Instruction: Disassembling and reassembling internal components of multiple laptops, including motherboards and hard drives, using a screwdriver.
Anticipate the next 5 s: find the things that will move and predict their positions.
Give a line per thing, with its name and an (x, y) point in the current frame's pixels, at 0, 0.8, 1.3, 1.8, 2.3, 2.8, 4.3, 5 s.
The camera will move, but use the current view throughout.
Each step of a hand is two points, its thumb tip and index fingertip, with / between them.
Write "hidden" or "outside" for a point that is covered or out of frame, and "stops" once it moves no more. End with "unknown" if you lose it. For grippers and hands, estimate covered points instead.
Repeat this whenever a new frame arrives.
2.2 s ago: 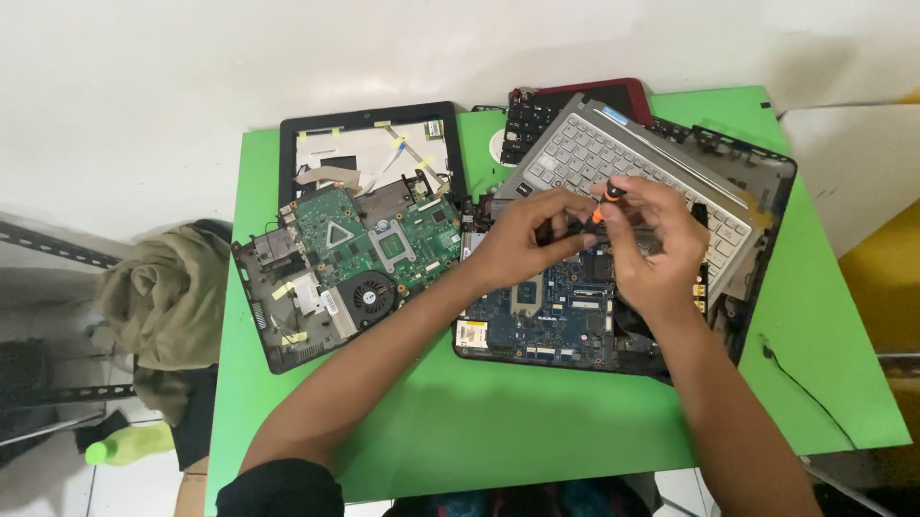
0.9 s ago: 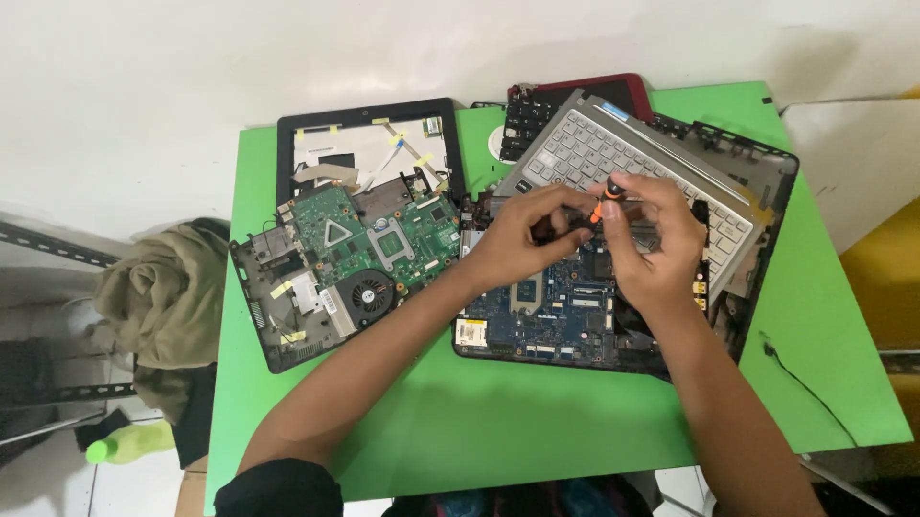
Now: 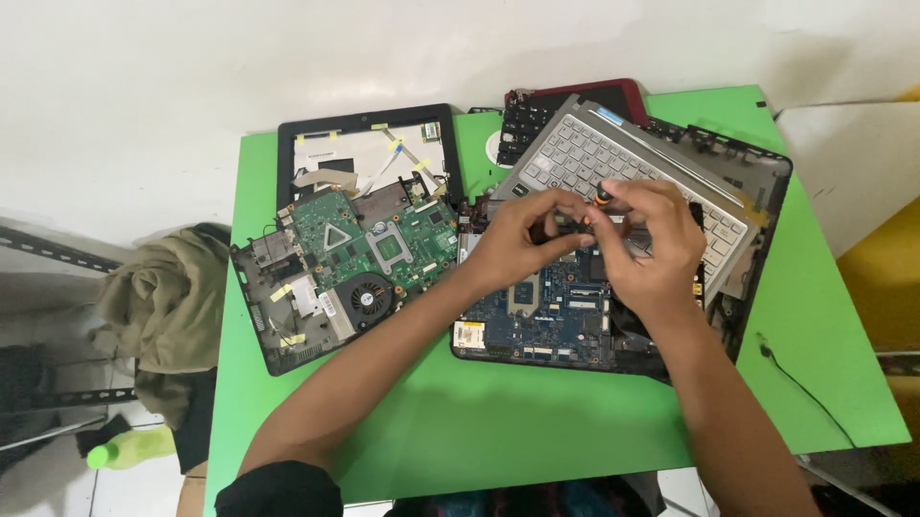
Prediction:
orange and black screwdriver: (598, 205) (599, 203) (635, 193) (653, 188) (628, 192) (632, 193) (568, 230) (572, 225)
left hand: (589, 240)/(593, 206) (586, 229)/(595, 205) (577, 215)/(595, 197) (579, 225)/(584, 203) (578, 235)/(581, 206) (568, 211)/(577, 187) (500, 248)/(523, 249) (490, 239)/(517, 237)
right hand: (595, 206)/(609, 183) (601, 202)/(609, 170) (659, 191)/(692, 153) (677, 187)/(718, 149) (646, 189)/(677, 152) (650, 191)/(681, 156) (575, 232)/(592, 196) (583, 224)/(608, 194)

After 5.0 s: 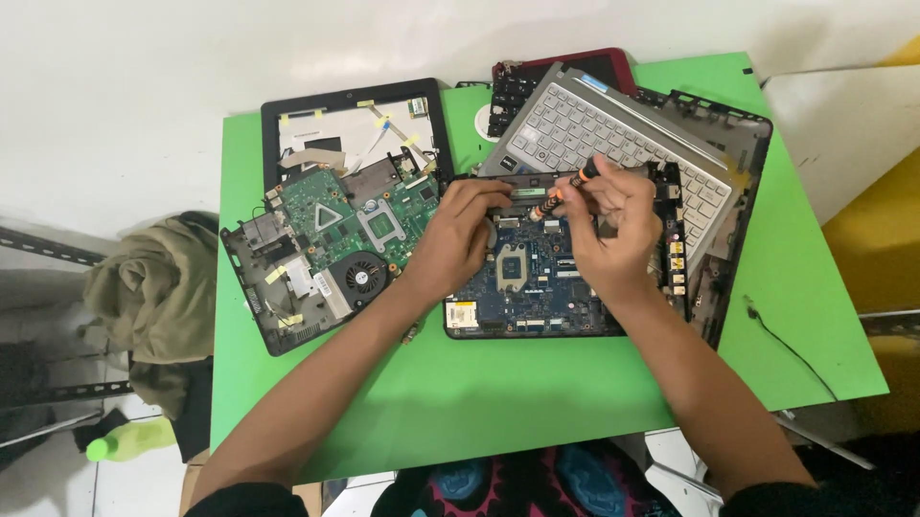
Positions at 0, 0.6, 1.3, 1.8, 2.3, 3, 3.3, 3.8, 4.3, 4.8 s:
orange and black screwdriver: (563, 192) (537, 159) (573, 177) (564, 181) (554, 190) (563, 185) (554, 187) (548, 186) (546, 191) (559, 181)
left hand: (482, 212)/(510, 208) (481, 213)/(505, 203) (502, 225)/(520, 214) (503, 226)/(520, 214) (503, 226)/(520, 214) (548, 218)/(560, 188) (544, 222)/(549, 203) (542, 222)/(538, 206) (545, 217)/(536, 204) (545, 218)/(551, 189)
right hand: (574, 191)/(598, 159) (547, 152)/(570, 118) (582, 173)/(603, 137) (573, 176)/(590, 143) (556, 185)/(571, 150) (549, 187)/(565, 161) (538, 196)/(550, 164) (538, 194)/(546, 165) (533, 201)/(545, 164) (555, 181)/(569, 147)

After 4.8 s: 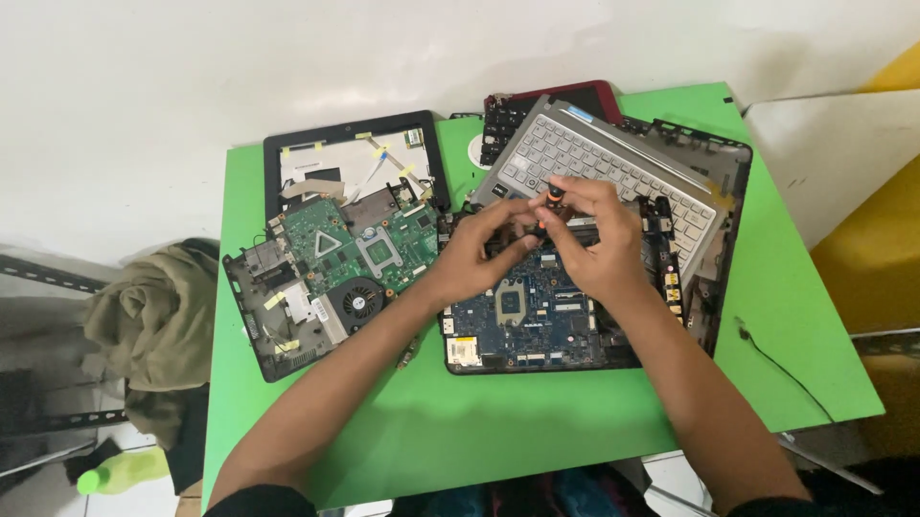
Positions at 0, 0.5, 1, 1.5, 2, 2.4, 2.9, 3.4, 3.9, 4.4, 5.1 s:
left hand: (536, 243)/(542, 216) (537, 241)/(533, 226) (539, 243)/(533, 224) (537, 241)/(532, 235) (538, 239)/(533, 223) (534, 240)/(529, 224) (541, 241)/(539, 226) (535, 237)/(550, 214) (537, 243)/(542, 219) (534, 243)/(536, 218) (537, 238)/(541, 213)
right hand: (544, 209)/(555, 177) (535, 213)/(535, 182) (533, 217)/(536, 188) (533, 223)/(530, 191) (534, 218)/(538, 190) (537, 215)/(532, 185) (535, 217)/(528, 188) (545, 215)/(554, 186) (539, 216)/(546, 192) (538, 214)/(550, 184) (539, 214)/(549, 180)

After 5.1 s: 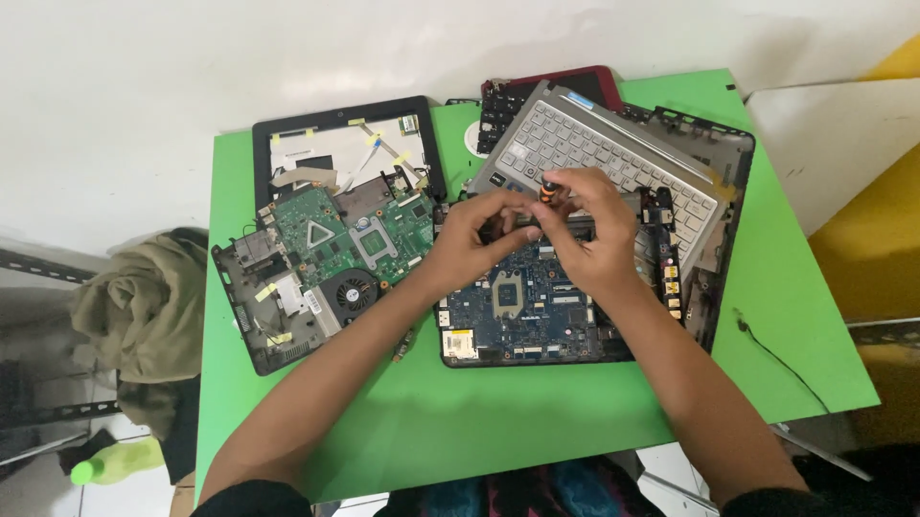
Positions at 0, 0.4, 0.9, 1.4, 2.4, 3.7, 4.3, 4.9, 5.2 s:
orange and black screwdriver: (545, 198) (543, 197) (543, 202) (540, 204) (545, 203) (585, 188) (594, 183) (569, 191) (571, 189)
right hand: (539, 204)/(549, 169) (548, 196)/(547, 161) (542, 200)/(549, 163) (533, 210)/(544, 168) (534, 209)/(552, 167) (596, 184)/(635, 141) (609, 179)/(641, 140) (576, 187)/(596, 145) (581, 186)/(606, 144)

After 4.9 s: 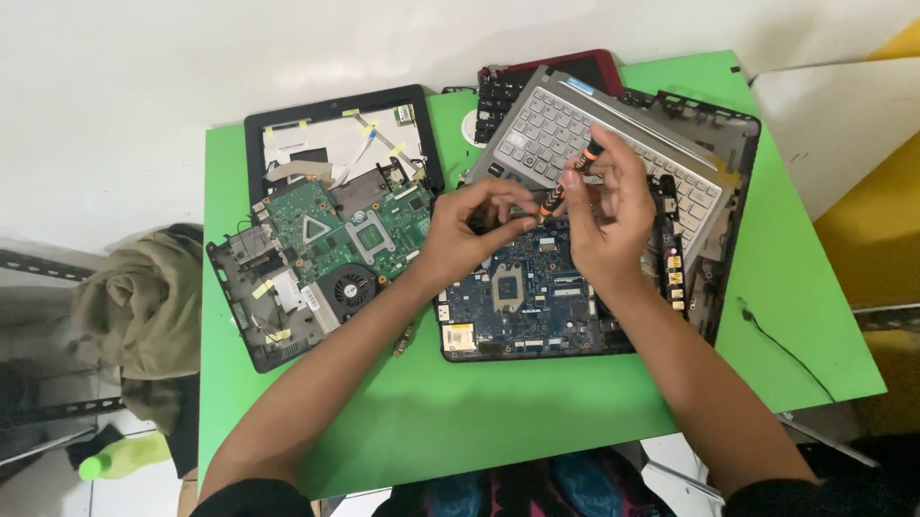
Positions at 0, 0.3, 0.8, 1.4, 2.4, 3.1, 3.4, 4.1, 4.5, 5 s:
orange and black screwdriver: (569, 181) (571, 179) (546, 203) (578, 188) (530, 235) (523, 240) (530, 236) (530, 234) (529, 236) (516, 241)
left hand: (535, 222)/(534, 194) (532, 217)/(530, 190) (494, 187)/(499, 177) (504, 261)/(514, 233) (501, 256)/(494, 248) (501, 257)/(488, 249) (500, 257)/(487, 250) (500, 257)/(487, 250) (501, 257)/(486, 249) (523, 273)/(527, 259)
right hand: (577, 176)/(597, 133) (581, 176)/(607, 131) (546, 204)/(566, 173) (575, 185)/(599, 162) (527, 235)/(539, 207) (521, 243)/(532, 217) (528, 233)/(540, 207) (530, 231)/(547, 204) (518, 232)/(542, 202) (503, 252)/(507, 227)

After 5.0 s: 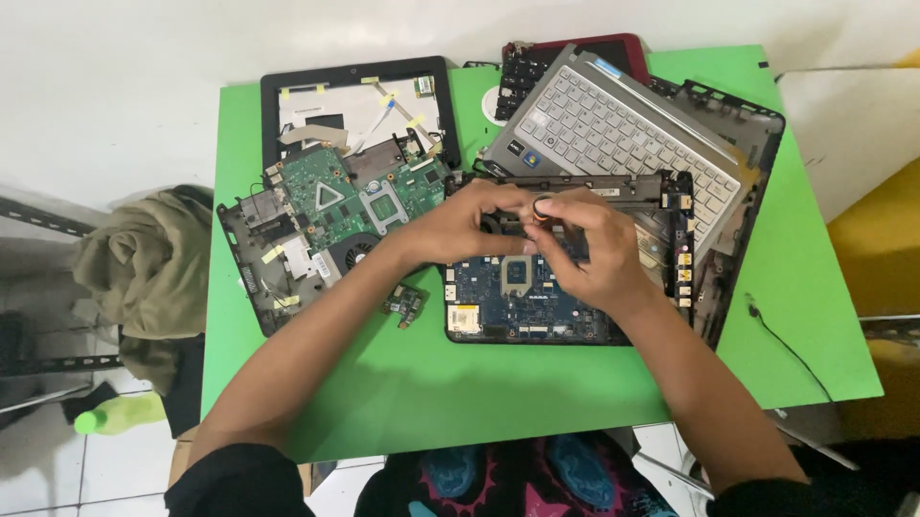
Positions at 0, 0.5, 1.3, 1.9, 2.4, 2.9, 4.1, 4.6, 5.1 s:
orange and black screwdriver: (539, 215) (543, 210) (539, 213) (540, 208) (541, 205) (541, 204) (547, 201) (551, 203) (555, 200)
left hand: (541, 250)/(546, 236) (545, 244)/(544, 217) (535, 236)/(546, 215) (537, 241)/(541, 213) (534, 239)/(539, 212) (543, 243)/(538, 211) (543, 237)/(543, 217) (538, 240)/(540, 210) (541, 235)/(552, 213)
right hand: (524, 226)/(532, 200) (537, 211)/(549, 189) (538, 210)/(533, 186) (550, 203)/(547, 180) (549, 204)/(550, 175) (539, 207)/(546, 186) (546, 211)/(559, 177) (563, 196)/(556, 165) (563, 200)/(562, 161)

